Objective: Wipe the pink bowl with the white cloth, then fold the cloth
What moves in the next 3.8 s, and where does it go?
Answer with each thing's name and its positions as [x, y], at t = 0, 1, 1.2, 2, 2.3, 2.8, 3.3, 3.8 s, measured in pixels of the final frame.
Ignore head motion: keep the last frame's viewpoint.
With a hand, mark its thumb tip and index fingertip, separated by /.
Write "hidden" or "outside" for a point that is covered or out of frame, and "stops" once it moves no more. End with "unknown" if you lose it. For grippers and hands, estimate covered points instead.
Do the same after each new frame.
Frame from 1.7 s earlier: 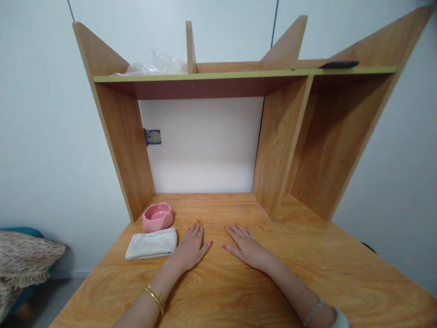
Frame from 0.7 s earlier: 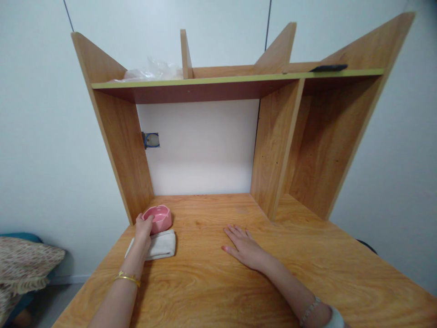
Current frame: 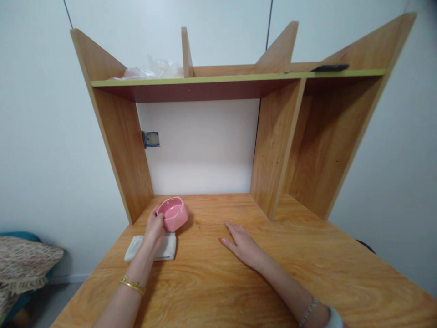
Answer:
pink faceted bowl: [173, 214] [222, 230] [234, 220] [252, 218] [252, 218] [252, 218] [252, 218] [240, 217]
white cloth: [152, 248] [152, 248] [152, 248] [152, 248] [157, 248] [157, 247] [161, 246] [193, 228]
left hand: [166, 216]/[168, 207] [214, 232]/[207, 212] [213, 233]/[210, 217] [172, 227]/[170, 233] [167, 232]/[170, 238] [168, 238]/[170, 236] [171, 236]/[171, 234] [187, 215]/[190, 211]
right hand: [222, 238]/[224, 224] [233, 228]/[225, 227] [247, 219]/[239, 221] [265, 216]/[261, 209] [263, 216]/[259, 209] [263, 215]/[259, 209] [263, 215]/[260, 213] [253, 215]/[246, 209]

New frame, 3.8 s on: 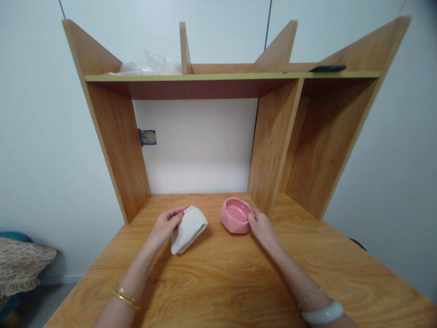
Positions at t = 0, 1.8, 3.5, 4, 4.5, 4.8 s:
pink faceted bowl: [236, 216] hidden [201, 218] [213, 220] [218, 224] [218, 227]
white cloth: [189, 229] [210, 239] [216, 228] [226, 224] [234, 223] [233, 218]
left hand: [184, 215]/[187, 211] [203, 223]/[207, 225] [206, 225]/[194, 210] [217, 237]/[202, 211] [223, 241]/[210, 213] [222, 242]/[214, 213]
right hand: [249, 214]/[242, 208] [230, 215]/[223, 212] [220, 226]/[222, 208] [217, 224]/[232, 207] [229, 221]/[245, 196] [230, 222]/[239, 194]

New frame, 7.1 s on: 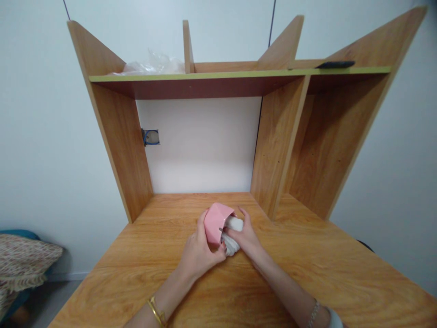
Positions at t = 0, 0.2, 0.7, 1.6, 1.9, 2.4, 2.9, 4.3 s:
pink faceted bowl: [218, 223] [220, 227] [223, 224] [219, 226] [220, 229] [223, 219] [222, 223] [203, 215]
white cloth: [233, 232] [235, 231] [239, 230] [233, 234] [233, 233] [236, 231] [234, 236] [209, 257]
left hand: [223, 246]/[206, 211] [226, 248]/[210, 213] [227, 250]/[206, 209] [222, 246]/[209, 211] [224, 249]/[213, 212] [228, 247]/[204, 208] [223, 245]/[208, 211] [197, 214]/[196, 209]
right hand: [225, 228]/[239, 208] [233, 226]/[246, 199] [236, 220]/[251, 199] [232, 226]/[243, 199] [232, 225]/[243, 198] [237, 221]/[243, 205] [231, 224]/[246, 202] [229, 216]/[225, 209]

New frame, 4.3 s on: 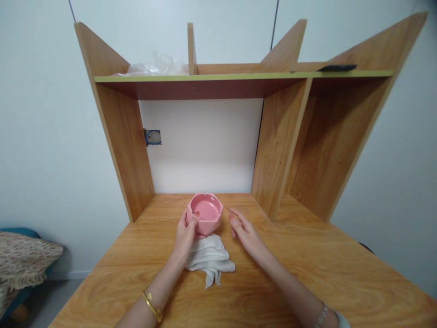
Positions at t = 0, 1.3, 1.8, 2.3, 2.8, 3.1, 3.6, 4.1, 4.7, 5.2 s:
pink faceted bowl: [205, 214] [257, 215] stops
white cloth: [210, 258] [210, 258] [210, 258] [210, 258] [215, 259] [220, 247] [215, 240] [219, 243] [223, 245] [218, 246]
left hand: [198, 214]/[197, 209] [195, 227]/[202, 222] [195, 227]/[198, 222] [197, 228]/[189, 243] [204, 236]/[197, 244] [207, 225]/[203, 226] [194, 224]/[191, 230] [214, 240]/[214, 232] [222, 254]/[224, 251] [195, 236]/[197, 239]
right hand: [231, 216]/[226, 209] [269, 214]/[264, 206] [269, 213]/[265, 207] [268, 211]/[265, 207] [231, 224]/[228, 227] [229, 230]/[217, 241] [226, 238]/[224, 233] [235, 249]/[234, 243] [243, 233]/[237, 236] [232, 251]/[237, 250]

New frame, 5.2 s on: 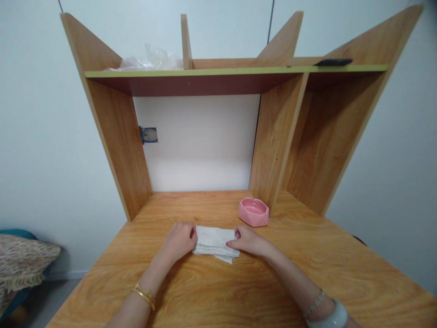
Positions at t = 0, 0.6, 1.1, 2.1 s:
white cloth: [216, 242] [260, 237] stops
left hand: [193, 234]/[195, 236] [198, 231]/[198, 233] [197, 231]/[197, 234] [205, 239]/[202, 228]
right hand: [230, 247]/[235, 246] [276, 239]/[270, 236] [276, 233]/[271, 225] [210, 250]/[210, 230]

